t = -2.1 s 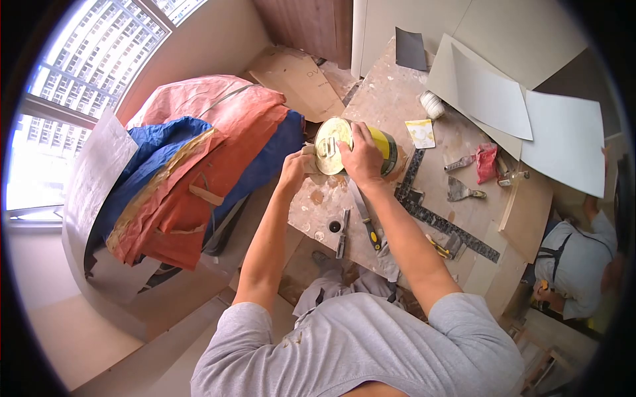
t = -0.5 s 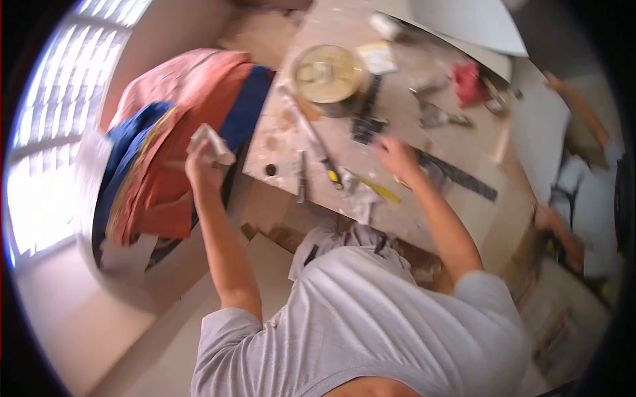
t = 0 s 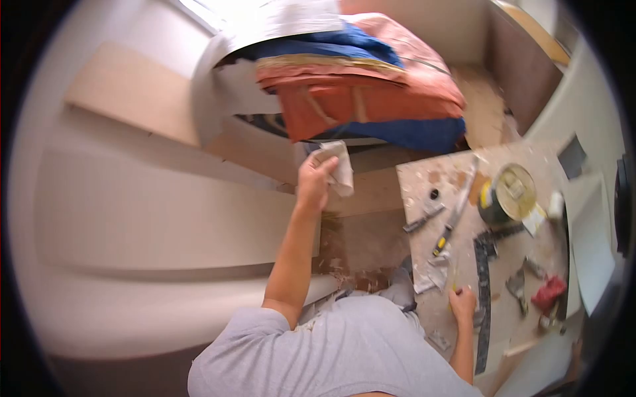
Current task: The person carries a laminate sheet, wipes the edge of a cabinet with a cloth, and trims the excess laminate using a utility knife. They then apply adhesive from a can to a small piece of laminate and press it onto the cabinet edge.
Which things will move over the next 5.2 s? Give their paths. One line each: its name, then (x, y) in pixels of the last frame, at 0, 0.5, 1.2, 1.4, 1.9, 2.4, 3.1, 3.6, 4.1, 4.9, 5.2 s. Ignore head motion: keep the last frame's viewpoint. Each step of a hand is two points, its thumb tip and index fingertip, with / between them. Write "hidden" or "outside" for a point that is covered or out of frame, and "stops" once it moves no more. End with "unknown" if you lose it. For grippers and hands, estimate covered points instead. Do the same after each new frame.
small white cloth: (337, 166) (254, 335) hidden hidden hidden hidden hidden hidden hidden hidden hidden
slim yellow utility knife: (455, 278) (253, 360) hidden hidden hidden hidden hidden hidden hidden hidden hidden
left hand: (337, 158)/(337, 148) (242, 341)/(238, 328) unknown
right hand: (452, 290)/(457, 291) (300, 328)/(293, 316) unknown

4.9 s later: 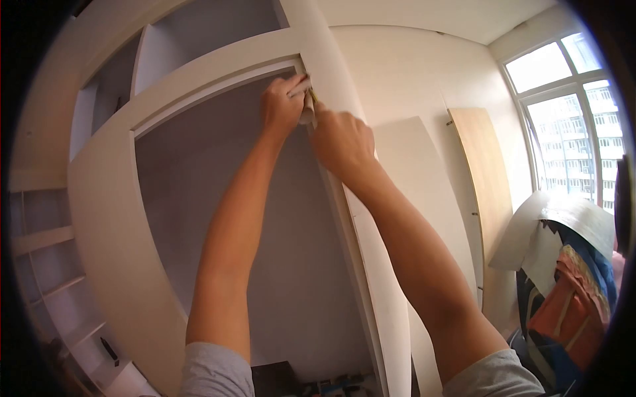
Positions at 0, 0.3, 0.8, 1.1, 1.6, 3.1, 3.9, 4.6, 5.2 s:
small white cloth: (305, 100) (306, 105) (312, 106) (313, 106) (301, 90) (300, 99) (298, 105) (302, 122) (294, 92)
slim yellow utility knife: (314, 98) (324, 109) (316, 103) (316, 105) (304, 84) (305, 97) (302, 91) (305, 110) (297, 79)
left hand: (300, 86)/(301, 71) (299, 104)/(307, 86) (304, 106)/(306, 87) (306, 108)/(305, 89) (303, 92)/(303, 76) (301, 106)/(304, 100) (308, 156)/(302, 143) (332, 249)/(337, 244) (332, 265)/(340, 264)
right hand: (328, 127)/(320, 108) (343, 151)/(335, 123) (335, 132)/(325, 110) (334, 138)/(326, 114) (314, 114)/(314, 106) (317, 106)/(317, 93) (312, 97)/(317, 87) (311, 112)/(317, 103) (313, 84)/(322, 91)

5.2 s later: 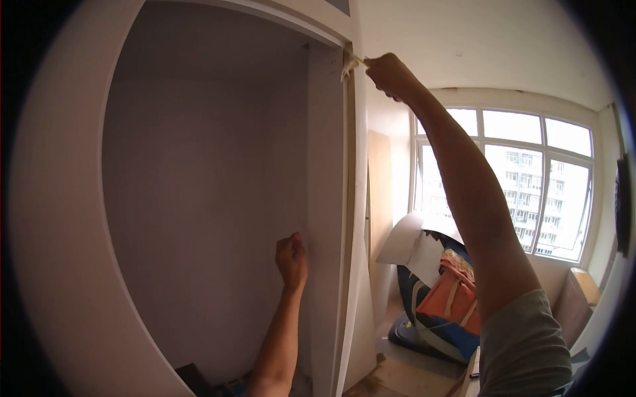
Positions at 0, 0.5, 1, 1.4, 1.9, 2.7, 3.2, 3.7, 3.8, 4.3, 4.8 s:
small white cloth: (348, 66) (350, 91) (350, 78) (348, 62) (351, 62) (349, 69) (348, 78) (347, 102) (346, 78) (347, 64) (347, 83)
slim yellow utility knife: (361, 61) (361, 81) (361, 70) (364, 51) (360, 51) (364, 55) (364, 68) (361, 88) (360, 67) (355, 55) (353, 75)
right hand: (376, 73)/(372, 80) (378, 85)/(375, 88) (377, 74)/(375, 82) (382, 55)/(369, 53) (376, 65)/(372, 62) (378, 75)/(370, 73) (380, 84)/(369, 74) (381, 101)/(370, 88) (374, 84)/(366, 74) (363, 74)/(363, 71) (353, 87)/(358, 86)

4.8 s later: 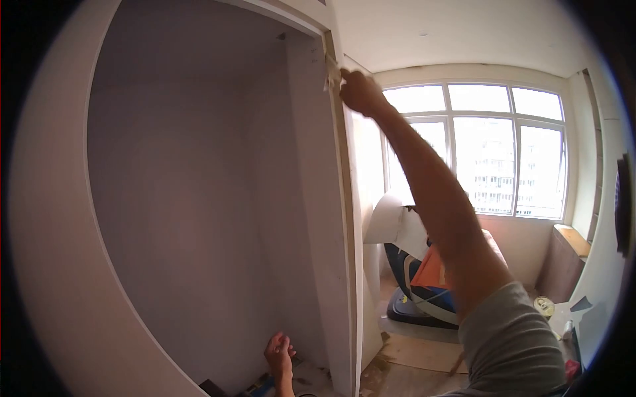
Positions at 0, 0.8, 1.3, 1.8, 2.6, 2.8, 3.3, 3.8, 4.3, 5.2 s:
small white cloth: (331, 74) (331, 79) (333, 79) (333, 57) (329, 77) (327, 66) (319, 35) (328, 40) (327, 59) (326, 62)
slim yellow utility knife: (337, 66) (336, 67) (338, 69) (341, 47) (391, 147) (406, 194) (392, 222) (393, 233) (397, 248) (409, 272)
left hand: (286, 336)/(283, 332) (288, 349)/(283, 344) (290, 349)/(285, 343) (296, 253)/(286, 248) (334, 74)/(323, 74) (331, 63)/(323, 63) (321, 26)/(314, 25) (325, 40)/(321, 40) (330, 50)/(325, 51) (329, 49)/(325, 51)
right hand: (338, 78)/(341, 77) (337, 79)/(338, 78) (351, 88)/(344, 72) (350, 69)/(345, 65) (401, 182)/(397, 154) (413, 218)/(412, 195) (402, 239)/(397, 223) (401, 246)/(397, 236) (400, 259)/(396, 254) (418, 260)/(414, 280)

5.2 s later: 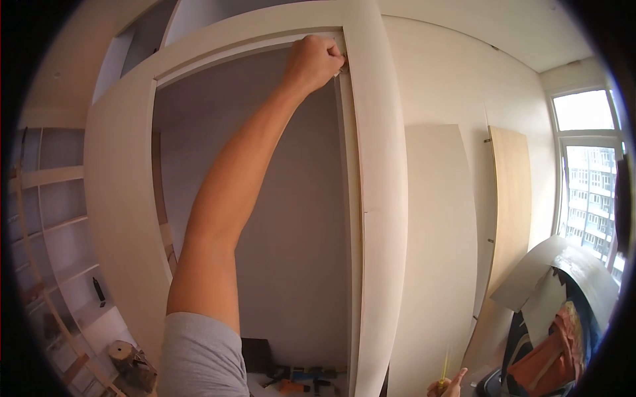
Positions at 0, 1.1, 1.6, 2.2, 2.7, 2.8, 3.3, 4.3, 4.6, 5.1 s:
small white cloth: (341, 67) (346, 116) (328, 132) (339, 136) (342, 87) (343, 89) (344, 111) (346, 160) (349, 187) (350, 175)
slim yellow utility knife: (444, 373) (426, 388) (434, 396) outside outside outside (424, 370) (357, 167) (353, 164) (349, 146)
left hand: (335, 51)/(332, 55) (342, 122)/(345, 111) (331, 134)/(327, 121) (350, 121)/(347, 125) (346, 84)/(343, 86) (344, 87)/(341, 86) (348, 101)/(347, 101) (349, 156)/(350, 144) (352, 156)/(353, 145) (351, 136)/(353, 130)
right hand: (469, 366)/(440, 386) (440, 383)/outside (447, 393)/outside outside outside outside (427, 396)/(428, 381) (372, 207)/(369, 190) (364, 199)/(364, 179) (359, 177)/(353, 159)

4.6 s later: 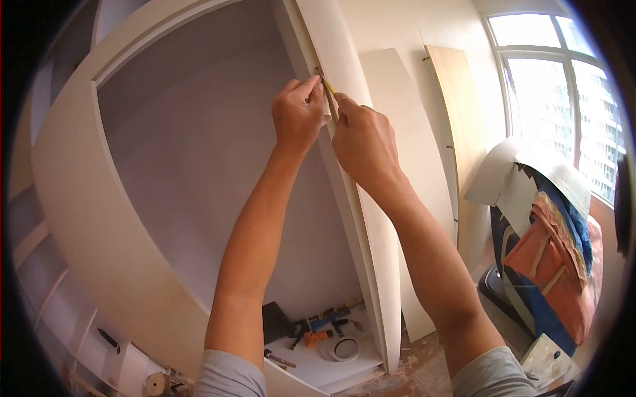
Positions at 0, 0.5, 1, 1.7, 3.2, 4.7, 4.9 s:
small white cloth: (324, 111) (321, 101) (328, 113) (319, 75) (318, 69) (311, 43) (301, 24)
slim yellow utility knife: (328, 86) (321, 72) (327, 84) (314, 63) (310, 50) (295, 28) (291, 14)
left hand: (322, 82)/(318, 73) (316, 66)/(314, 61) (319, 77)/(319, 73) (315, 64)/(313, 58) (309, 55)/(309, 48) (301, 26)/(300, 26) (290, 14)/(292, 18)
right hand: (347, 113)/(340, 98) (338, 95)/(326, 84) (344, 107)/(336, 95) (345, 89)/(330, 72) (347, 79)/(324, 55) (309, 50)/(310, 43) (304, 32)/(303, 20)

